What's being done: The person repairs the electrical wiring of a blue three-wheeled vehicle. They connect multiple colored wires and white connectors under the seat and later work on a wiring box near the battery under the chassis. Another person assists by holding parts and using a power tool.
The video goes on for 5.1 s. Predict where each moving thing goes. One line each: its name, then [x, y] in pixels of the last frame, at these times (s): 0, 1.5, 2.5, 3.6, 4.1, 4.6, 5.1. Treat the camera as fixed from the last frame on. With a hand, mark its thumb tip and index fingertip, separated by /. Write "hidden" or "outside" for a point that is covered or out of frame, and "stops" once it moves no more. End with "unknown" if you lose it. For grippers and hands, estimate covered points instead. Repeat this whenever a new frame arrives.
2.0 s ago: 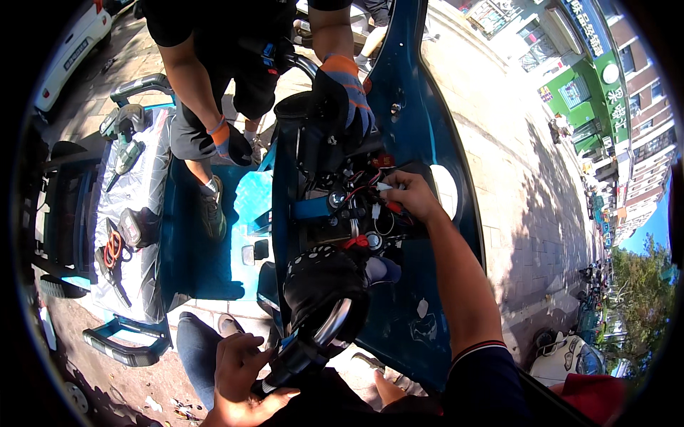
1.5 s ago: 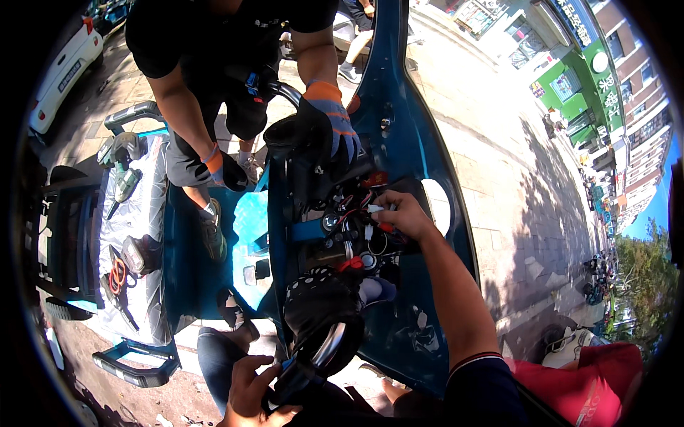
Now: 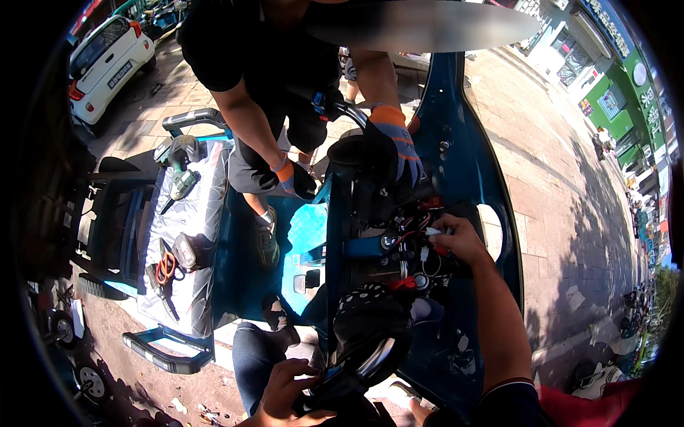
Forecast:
left hand: [336, 414]/[320, 381] [339, 410]/[328, 373] [338, 414]/[327, 374] [332, 425]/[318, 381] [318, 412]/[309, 367] [412, 263]/[414, 238] [418, 242]/[419, 228]

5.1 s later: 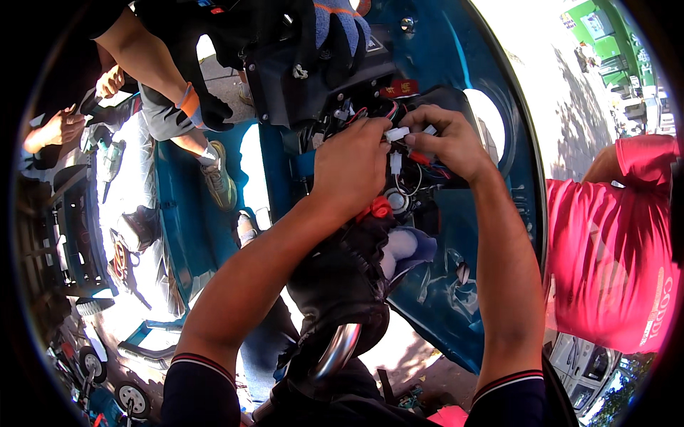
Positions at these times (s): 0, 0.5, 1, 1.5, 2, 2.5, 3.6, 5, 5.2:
white connector with red and black wires: [397, 135] [397, 135] [408, 142] hidden hidden hidden hidden [421, 117] [421, 115]
black dashboard display unit: [315, 77] [315, 77] [318, 88] [367, 91] [413, 87] [391, 84] [413, 111] [299, 83] [301, 83]
left hand: [386, 145]/[385, 125] [385, 144]/[384, 129] [310, 132]/[276, 115] [358, 148]/[339, 117] [422, 177]/[423, 153] [360, 156]/[372, 123] [401, 188]/[408, 143] [270, 110]/[262, 98] [275, 114]/[274, 105]
right hand: [408, 141]/[404, 129] [403, 147]/[401, 134] [415, 153]/[407, 137] [425, 155]/[417, 141] [426, 151]/[419, 127] [418, 150]/[415, 141] [445, 110]/[425, 104] [426, 123]/[424, 118] [425, 118]/[422, 118]

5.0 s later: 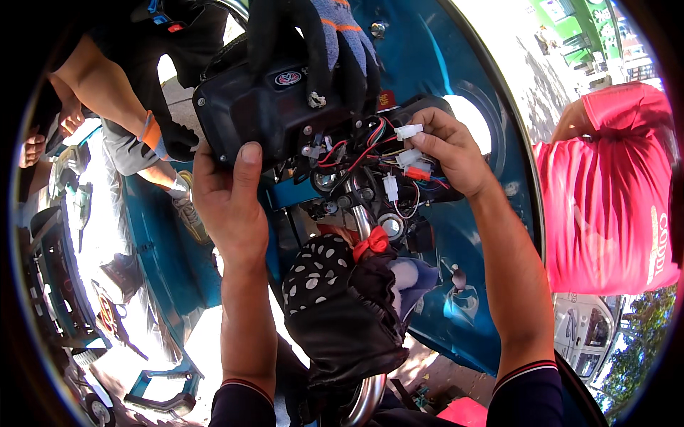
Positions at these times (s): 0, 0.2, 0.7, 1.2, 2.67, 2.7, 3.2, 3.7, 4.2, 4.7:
white connector with red and black wires: [407, 131] [406, 128] [393, 141] [372, 181] [386, 142] [385, 142] [383, 143] [365, 152] [366, 147] [364, 145]
white connector with blue wires: [408, 157] [408, 157] [408, 157] hidden [407, 149] [406, 148] [405, 167] [396, 136] [400, 145] [400, 152]
left hand: [243, 144]/[232, 128] [249, 147]/[246, 134] [308, 172]/[313, 199] [366, 206]/[360, 176] [365, 197]/[370, 153] [364, 197]/[369, 152] [364, 199]/[365, 152] [361, 204]/[369, 177] [364, 201]/[366, 157] [359, 200]/[363, 153]
right hand: [413, 137]/[409, 132] [412, 131]/[407, 131] [403, 142]/[399, 136] [393, 182]/[391, 169] [429, 140]/[418, 143] [429, 141]/[418, 143] [444, 174]/[440, 138] [432, 117]/[434, 100] [436, 130]/[434, 114] [427, 202]/[419, 199]

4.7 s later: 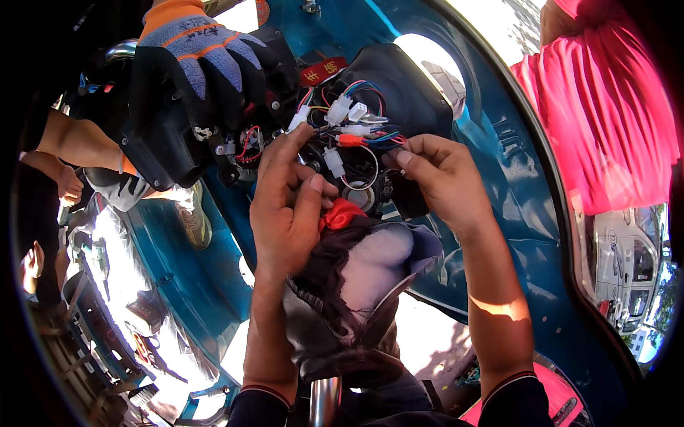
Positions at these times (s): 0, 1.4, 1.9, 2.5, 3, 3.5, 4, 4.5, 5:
white connector with red and black wires: [298, 118] [302, 121] [314, 138] hidden hidden hidden hidden hidden hidden
thin black cable with small plug: [398, 158] [432, 135] [442, 164] hidden hidden hidden hidden hidden hidden
black junction box lid: hidden hidden hidden hidden hidden hidden hidden [79, 346] [88, 328]
left hand: [313, 178]/[301, 127] [314, 181]/[302, 129] [323, 196]/[321, 158] [288, 389]/[283, 382] outside/[283, 426] outside outside [98, 363]/[95, 361] [87, 337]/[93, 334]
right hand: [401, 159]/[394, 158] [443, 146]/[432, 132] [455, 174]/[449, 154] [450, 194]/[454, 181] [365, 336]/[373, 331] outside [148, 411]/[142, 405] [111, 314]/[115, 302] [117, 311]/[114, 300]

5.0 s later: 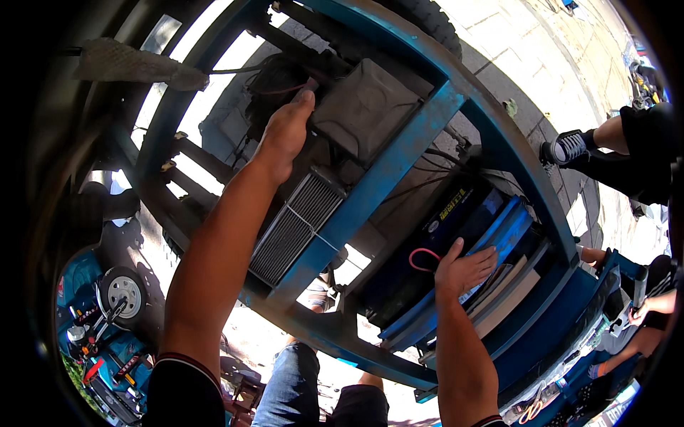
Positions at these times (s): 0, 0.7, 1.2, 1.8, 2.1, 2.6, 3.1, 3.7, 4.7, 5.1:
black junction box lid: [363, 109] [406, 116] [406, 116] [406, 116] [406, 116] [406, 116] [406, 116] [406, 116] [426, 128] [407, 119]
left hand: [307, 91]/[316, 104] [420, 213]/[398, 164] [361, 203]/[363, 170] [388, 210]/[359, 156] [331, 198]/[334, 160] [371, 206]/[361, 154] [413, 223]/[386, 177] [370, 219]/[364, 183] [392, 217]/[378, 189] [387, 217]/[374, 191]
right hand: [461, 240]/[495, 248] [462, 245]/[497, 252] [455, 241]/[491, 251] [448, 240]/[482, 249] [447, 240]/[482, 250] [452, 243]/[488, 253] [465, 244]/[499, 253] [467, 243]/[501, 251] [461, 66]/[455, 63] [415, 138]/[472, 103]

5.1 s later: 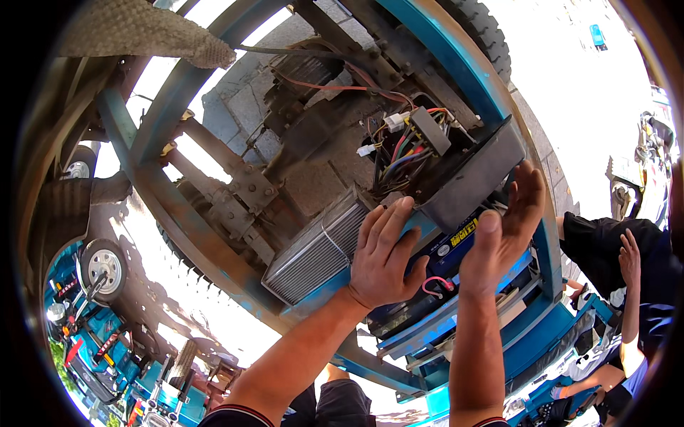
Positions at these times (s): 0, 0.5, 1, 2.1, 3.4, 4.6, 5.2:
bunch of thin wires with small plugs: [370, 137] [370, 137] [370, 137] [352, 129] [347, 130] [342, 133] [338, 135]
left hand: [420, 255]/[415, 230] [414, 246]/[411, 224] [354, 140]/[340, 135] [352, 137]/[358, 116] [352, 140]/[355, 120] [351, 142]/[349, 126] [339, 144]/[344, 128]
right hand: [486, 208]/[529, 171] [404, 206]/[470, 174] [395, 211]/[458, 178] [396, 212]/[454, 179] [398, 211]/[452, 180] stops

